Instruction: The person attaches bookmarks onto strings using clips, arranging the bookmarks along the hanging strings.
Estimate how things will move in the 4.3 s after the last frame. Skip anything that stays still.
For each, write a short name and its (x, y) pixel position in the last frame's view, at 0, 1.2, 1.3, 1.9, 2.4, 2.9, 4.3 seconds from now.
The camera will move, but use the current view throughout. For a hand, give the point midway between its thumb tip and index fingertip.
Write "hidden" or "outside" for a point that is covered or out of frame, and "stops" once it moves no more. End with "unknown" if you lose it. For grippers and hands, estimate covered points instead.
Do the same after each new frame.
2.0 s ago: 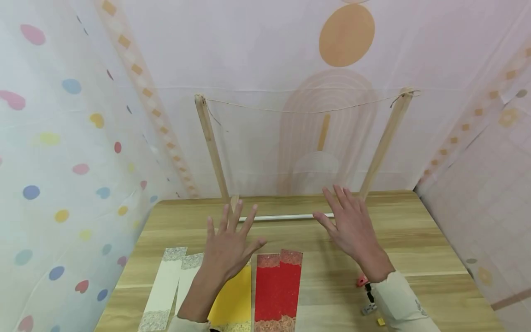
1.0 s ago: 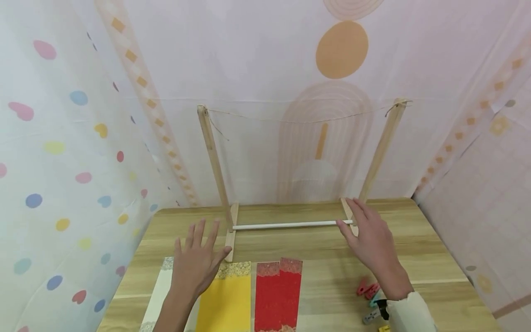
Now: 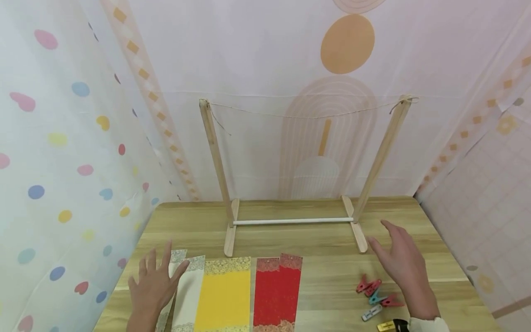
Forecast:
cream bookmark with lace ends: (172, 286) (172, 286) (172, 286) (164, 286) (164, 284) (164, 283) (161, 258)
red plastic clip: (392, 302) (392, 302) (392, 302) (385, 302) (388, 299) (390, 298) (395, 270)
left hand: (169, 249) (154, 272) (154, 274) (149, 288) (150, 287) (150, 284) (138, 246)

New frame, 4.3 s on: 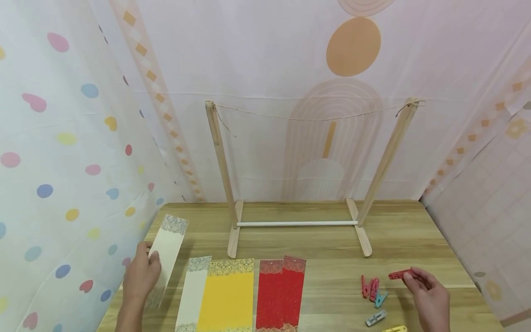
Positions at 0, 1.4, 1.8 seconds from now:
cream bookmark with lace ends: (165, 258) (203, 206) (210, 194)
red plastic clip: (400, 275) (365, 195) (349, 170)
left hand: (142, 245) (183, 200) (189, 190)
right hand: (390, 268) (358, 191) (343, 165)

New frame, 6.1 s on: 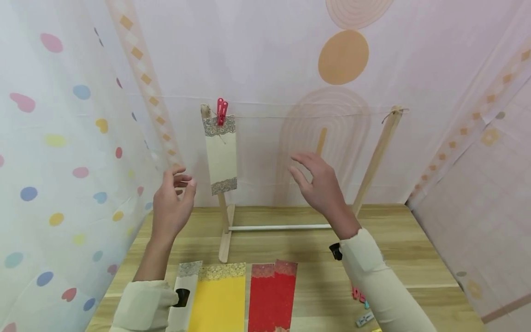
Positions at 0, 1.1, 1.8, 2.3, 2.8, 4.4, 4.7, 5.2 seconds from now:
cream bookmark with lace ends: (186, 284) (186, 284) (186, 284) (186, 284) (186, 284) hidden (187, 295) (187, 294)
red plastic clip: (362, 296) (362, 296) (362, 296) (362, 296) (362, 296) (372, 284) (372, 279) (376, 280)
left hand: (179, 175) (190, 230) (189, 255) (192, 268) (187, 276) unknown
right hand: (278, 162) (331, 214) (348, 241) (349, 258) (356, 270) (363, 280) (363, 280) (368, 277)

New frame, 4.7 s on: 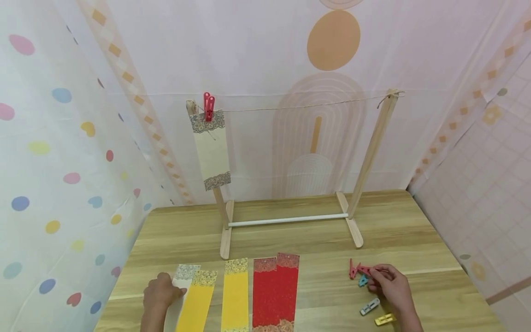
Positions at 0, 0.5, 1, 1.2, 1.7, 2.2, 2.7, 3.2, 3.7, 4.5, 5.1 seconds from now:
cream bookmark with lace ends: (178, 300) (177, 298) (174, 296) (173, 294) (169, 289) (176, 276) (186, 260) (205, 238) (210, 217) (219, 202) (222, 189)
red plastic clip: (363, 269) (367, 270) (371, 265) (371, 263) (371, 258) (369, 243) (370, 237) (361, 216) (350, 208) (337, 193) (328, 176)
left hand: (167, 287) (166, 288) (163, 282) (160, 278) (156, 266) (162, 247) (169, 236) (183, 218) (188, 207) (196, 191) (200, 180)
right hand: (356, 267) (361, 264) (357, 264) (358, 263) (361, 255) (363, 241) (364, 234) (357, 215) (347, 207) (336, 191) (328, 175)

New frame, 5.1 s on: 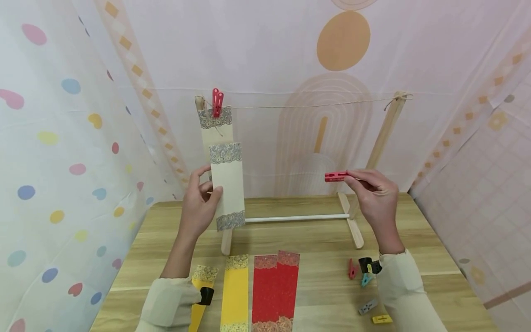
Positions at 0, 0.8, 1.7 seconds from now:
cream bookmark with lace ends: (228, 185) (233, 175) (240, 163)
red plastic clip: (336, 176) (316, 147) (288, 121)
left hand: (206, 176) (210, 166) (216, 154)
right hand: (333, 175) (314, 145) (286, 118)

